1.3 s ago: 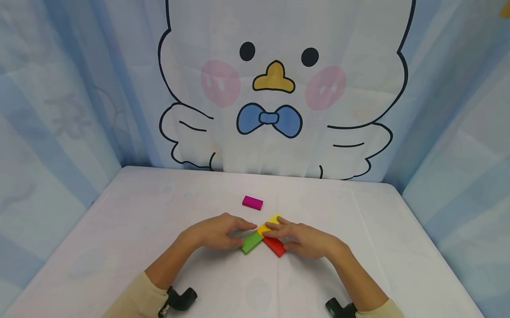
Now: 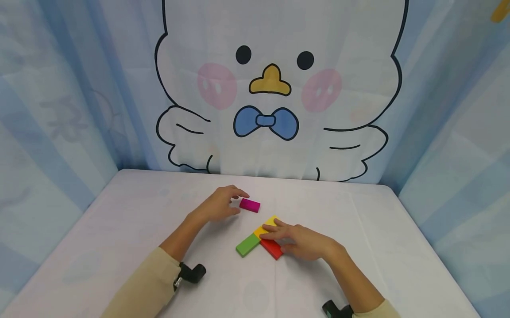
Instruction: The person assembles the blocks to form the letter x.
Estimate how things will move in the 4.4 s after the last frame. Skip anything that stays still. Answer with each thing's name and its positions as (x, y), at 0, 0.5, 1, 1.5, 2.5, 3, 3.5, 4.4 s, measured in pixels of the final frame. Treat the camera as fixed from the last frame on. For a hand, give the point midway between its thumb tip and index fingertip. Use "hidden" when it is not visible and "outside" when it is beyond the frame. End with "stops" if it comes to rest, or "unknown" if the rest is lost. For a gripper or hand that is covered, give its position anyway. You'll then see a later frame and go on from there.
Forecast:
magenta rectangular block: (249, 205) (249, 205) (250, 206) (250, 206) (248, 213) (248, 220) stops
left hand: (247, 204) (253, 204) (256, 205) (256, 206) (252, 214) (251, 220) stops

